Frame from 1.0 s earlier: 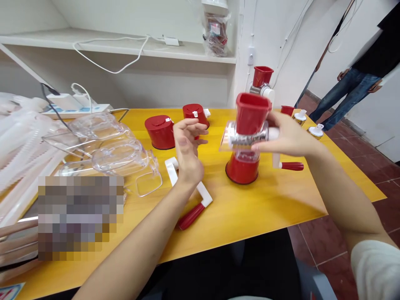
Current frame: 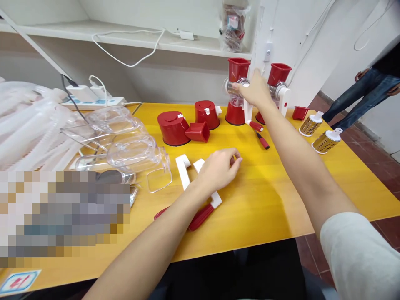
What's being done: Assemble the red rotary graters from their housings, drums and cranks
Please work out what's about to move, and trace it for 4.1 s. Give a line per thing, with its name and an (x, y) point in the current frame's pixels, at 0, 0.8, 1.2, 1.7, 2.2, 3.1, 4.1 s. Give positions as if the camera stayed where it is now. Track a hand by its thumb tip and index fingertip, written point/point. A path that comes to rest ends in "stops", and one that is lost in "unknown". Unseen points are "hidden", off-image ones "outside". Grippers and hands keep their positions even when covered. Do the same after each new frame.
red grater base: (173, 127) (162, 109) (264, 167) (258, 192) stops
clear plastic grater housing: (138, 157) (138, 157) (138, 157) (138, 157) (99, 148) (271, 141) (285, 164)
left hand: (239, 160)/(239, 164) (238, 173)/(240, 170) (236, 169)/(238, 170) (244, 160)/(243, 158) (238, 167)/(240, 164) (265, 172)/(249, 149) (261, 207)/(264, 167)
right hand: (235, 87)/(247, 75) (158, 117)/(164, 84) (254, 180)/(252, 143) (194, 181)/(194, 135) (129, 159)/(120, 127) (284, 151)/(289, 73) (283, 173)/(265, 141)

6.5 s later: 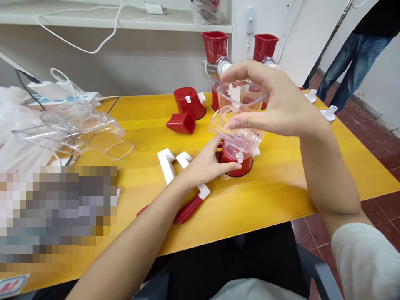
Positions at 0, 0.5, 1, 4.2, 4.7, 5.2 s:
red grater base: (237, 159) (236, 159) (237, 159) (244, 169) stops
clear plastic grater housing: (239, 118) (229, 123) (230, 121) (241, 130) stops
steel grating drum: (311, 97) (311, 97) (311, 97) (175, 118) (177, 120) (203, 136)
left hand: (244, 164)/(236, 138) (244, 164)/(238, 140) (243, 165)/(237, 141) (162, 124)/(138, 104) (169, 123)/(148, 102) (197, 134)/(194, 118)
right hand: (226, 125)/(217, 87) (231, 125)/(203, 104) (209, 126)/(203, 98) (282, 74)/(293, 62) (286, 96)/(292, 94) (327, 8)/(310, 19)

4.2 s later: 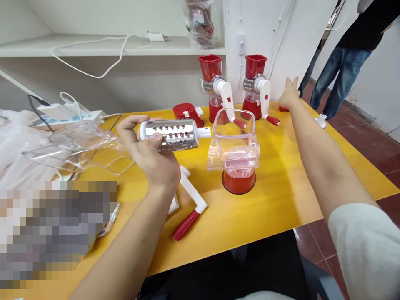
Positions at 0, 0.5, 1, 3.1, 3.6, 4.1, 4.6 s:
clear plastic grater housing: (234, 143) (234, 143) (234, 143) (234, 143) (241, 154) stops
steel grating drum: (173, 135) (175, 137) (200, 149) (227, 157) (227, 158) (232, 157) (234, 157)
red food pusher: (283, 107) (285, 103) (275, 37) (243, 131) stops
left hand: (161, 140)/(140, 123) (168, 138)/(149, 121) (194, 147)/(191, 132) (211, 157)/(217, 126) (205, 143)/(209, 147) (207, 139)/(206, 148) (213, 145)/(209, 146)
right hand: (274, 86)/(284, 76) (279, 106)/(286, 103) (302, 38)/(291, 44) (264, 147)/(250, 101) (249, 173)/(248, 133) (250, 174)/(249, 132) (250, 176)/(249, 132)

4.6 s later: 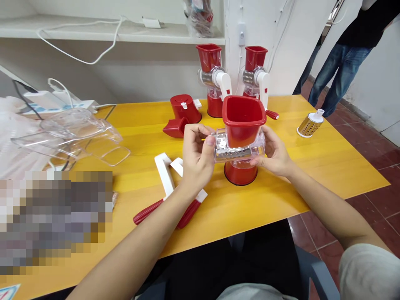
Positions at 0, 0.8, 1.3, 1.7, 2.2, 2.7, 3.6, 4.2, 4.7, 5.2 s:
steel grating drum: (233, 147) (242, 143) (240, 148) (241, 146) (245, 145) (245, 144) (244, 144) (245, 147) stops
white crank with red grip: (200, 194) (200, 194) (201, 213) (215, 197) (295, 185) (279, 161) (281, 159) (284, 165) (293, 162) (291, 161)
left hand: (213, 135)/(208, 136) (243, 162)/(233, 156) (227, 148)/(232, 156) (231, 149)/(227, 160) (233, 145)/(224, 140) (233, 144)/(224, 150) (233, 145)/(229, 153) (233, 146)/(230, 154) (233, 147)/(226, 156) (234, 147)/(230, 153)
right hand: (248, 167)/(247, 125) (284, 179)/(258, 178) (188, 234)/(203, 202) (230, 194)/(221, 191) (289, 193)/(278, 153) (279, 155)/(273, 131) (281, 163)/(269, 138) (288, 153)/(265, 154) (294, 157)/(275, 158) (295, 155)/(276, 159)

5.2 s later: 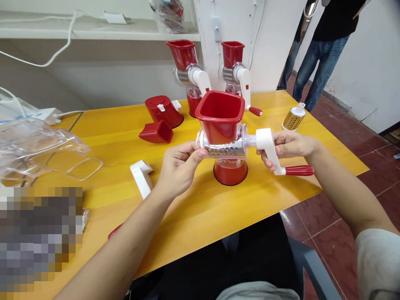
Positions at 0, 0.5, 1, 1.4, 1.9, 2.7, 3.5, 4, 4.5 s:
red grater base: (230, 170) (230, 170) (230, 170) (230, 170) (230, 170) (230, 170) (226, 145) (217, 143) (217, 143)
clear plastic grater housing: (223, 142) (224, 143) (225, 148) (228, 148) (225, 150) (212, 148) (225, 116) (220, 113) (220, 113)
steel grating drum: (224, 148) (225, 150) (226, 154) (229, 154) (227, 156) (214, 154) (225, 118) (222, 116) (222, 116)
red food pusher: (220, 116) (220, 116) (220, 116) (220, 116) (220, 116) (220, 116) (227, 90) (223, 86) (223, 86)
white crank with red grip: (273, 157) (270, 170) (267, 176) (269, 172) (268, 165) (260, 135) (255, 112) (254, 121) (254, 121)
red grater base: (164, 111) (164, 111) (164, 111) (164, 111) (164, 111) (164, 111) (164, 111) (167, 111) (147, 103)
left hand: (210, 148)/(211, 155) (213, 150)/(211, 162) (215, 155)/(215, 163) (218, 156)/(215, 165) (219, 166)/(201, 134) (223, 162)/(203, 131) (234, 133)/(220, 102) (184, 109)/(154, 91) (174, 121)/(127, 65)
right hand: (277, 151)/(259, 156) (273, 160)/(257, 165) (270, 163)/(259, 171) (271, 154)/(260, 169) (276, 197)/(271, 171) (264, 128)/(264, 131) (244, 124)/(242, 96) (265, 133)/(258, 120) (252, 144)/(247, 145)

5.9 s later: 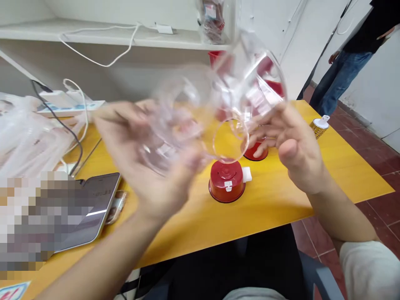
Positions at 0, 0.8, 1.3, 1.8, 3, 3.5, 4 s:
red grater base: (227, 181) (228, 186) (228, 187) (228, 187) (230, 191) (234, 198) (234, 198)
clear plastic grater housing: (216, 108) (228, 146) (219, 147) (223, 145) (226, 147) stops
steel grating drum: (319, 127) (319, 127) (319, 127) (319, 127) hidden (290, 226) (154, 168)
left hand: (221, 180)/(152, 150) (230, 178)/(210, 139) (237, 193)/(229, 164) (240, 194)/(231, 163) (237, 193)/(228, 171) (220, 227)/(202, 176) (152, 178)/(138, 146)
right hand: (277, 154)/(250, 108) (224, 167)/(219, 110) (221, 173)/(201, 109) (207, 175)/(219, 111) unknown

